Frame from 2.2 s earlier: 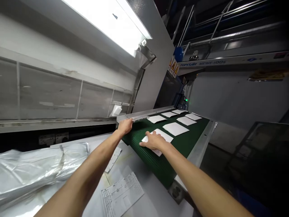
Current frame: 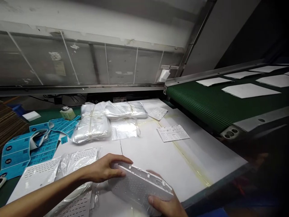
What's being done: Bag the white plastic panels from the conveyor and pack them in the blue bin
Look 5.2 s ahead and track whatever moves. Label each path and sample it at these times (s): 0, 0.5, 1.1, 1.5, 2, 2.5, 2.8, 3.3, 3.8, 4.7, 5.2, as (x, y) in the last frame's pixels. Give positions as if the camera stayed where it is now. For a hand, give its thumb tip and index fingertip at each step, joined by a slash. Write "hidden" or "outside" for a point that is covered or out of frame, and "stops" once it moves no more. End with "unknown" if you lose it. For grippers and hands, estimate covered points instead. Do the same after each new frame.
white slotted plastic panel: (139, 188) (161, 164) (162, 164) (162, 164) (143, 161) (134, 142) (127, 150) (127, 144) (129, 138) (125, 130) (128, 129)
left hand: (125, 175)/(132, 164) (132, 135)/(128, 134) (130, 135)/(130, 135) (124, 127)/(125, 128) (123, 124)/(126, 125) (125, 124)/(126, 126) (124, 122)/(125, 124) (124, 123)/(124, 126) (124, 123)/(125, 126) (122, 125)/(122, 125) (121, 123)/(121, 126)
right hand: (155, 198)/(151, 173) (164, 167)/(169, 167) (164, 169)/(169, 168) (164, 169)/(168, 167) (151, 164)/(153, 163) (140, 142)/(141, 140) (135, 147)/(135, 147) (133, 141)/(132, 139) (133, 139)/(133, 136) (126, 127)/(125, 126) (126, 127)/(126, 123)

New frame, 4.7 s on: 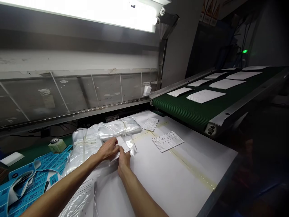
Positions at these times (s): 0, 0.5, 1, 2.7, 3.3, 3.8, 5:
white slotted plastic panel: (121, 149) (123, 147) (133, 169) (117, 190) outside hidden outside
white slotted plastic panel: (205, 96) (205, 96) (205, 96) (205, 96) (205, 96) (205, 96) (156, 158)
clear plastic bag: (123, 146) (124, 145) (129, 165) (116, 188) outside hidden outside
left hand: (118, 145)/(117, 144) (115, 142)/(117, 145) (129, 191)/(132, 196) (109, 175)/(114, 168) (66, 186)/(65, 178) unknown
right hand: (122, 145)/(121, 145) (121, 145)/(121, 141) (135, 184)/(137, 168) (122, 177)/(123, 158) outside/(86, 195) (168, 129)/(170, 118) (188, 160)/(178, 152)

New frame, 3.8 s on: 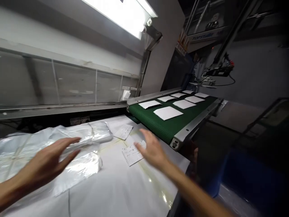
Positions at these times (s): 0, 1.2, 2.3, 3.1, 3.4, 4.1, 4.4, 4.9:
white ribbed plastic panel: (149, 104) hidden outside hidden hidden hidden hidden hidden
white slotted plastic panel: (168, 113) (114, 189) outside (119, 205) (119, 207) (118, 207) (122, 201) (98, 192)
clear plastic bag: (79, 169) (79, 169) (79, 169) (80, 164) (79, 165) (81, 165) (81, 165) (73, 167)
right hand: (136, 143)/(141, 130) (151, 185)/(142, 178) outside (125, 210)/(131, 201) (124, 210)/(130, 202) (124, 211)/(129, 203) (129, 206)/(133, 198) (103, 197)/(114, 185)

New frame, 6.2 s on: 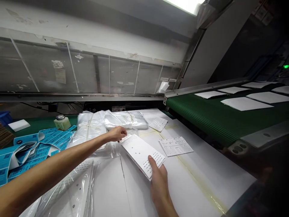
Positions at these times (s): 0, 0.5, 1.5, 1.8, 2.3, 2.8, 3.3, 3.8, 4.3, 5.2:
white slotted plastic panel: (143, 155) (136, 153) (132, 164) (135, 186) outside (145, 197) (143, 186) (138, 181) (143, 177) (168, 203)
clear plastic bag: (120, 143) (121, 143) (128, 147) (128, 160) (131, 184) (128, 170) (132, 161) (134, 165) (142, 173) (178, 192)
left hand: (126, 136)/(126, 137) (128, 134)/(128, 136) (129, 149)/(127, 151) (127, 157)/(125, 161) (125, 166)/(125, 168) (131, 160)/(130, 162) (132, 160)/(131, 162) (138, 175)/(138, 178) (150, 207)/(151, 216) (167, 216)/(167, 192)
right hand: (151, 155)/(152, 152) (144, 151)/(144, 147) (140, 167)/(138, 158) (143, 197)/(144, 181) outside (162, 206)/(154, 197) (155, 193)/(149, 184) (148, 190)/(146, 176) (151, 208)/(153, 193) outside/(164, 211)

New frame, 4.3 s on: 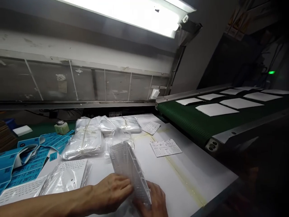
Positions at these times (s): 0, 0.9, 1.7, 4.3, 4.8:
white slotted plastic panel: (130, 172) (148, 192) (136, 187) hidden (60, 203)
white ribbed plastic panel: (189, 101) (189, 101) (189, 101) (173, 95) (134, 175)
white slotted plastic panel: (216, 109) (216, 109) (216, 109) hidden (142, 155)
clear plastic bag: (128, 168) (156, 181) (136, 187) hidden (60, 203)
left hand: (130, 192)/(131, 199) (138, 193)/(143, 178) (125, 182)/(129, 190) (168, 87)/(167, 92) (127, 149)/(128, 156)
right hand: (135, 198)/(138, 186) (144, 216)/(147, 202) (140, 199)/(139, 195) unknown

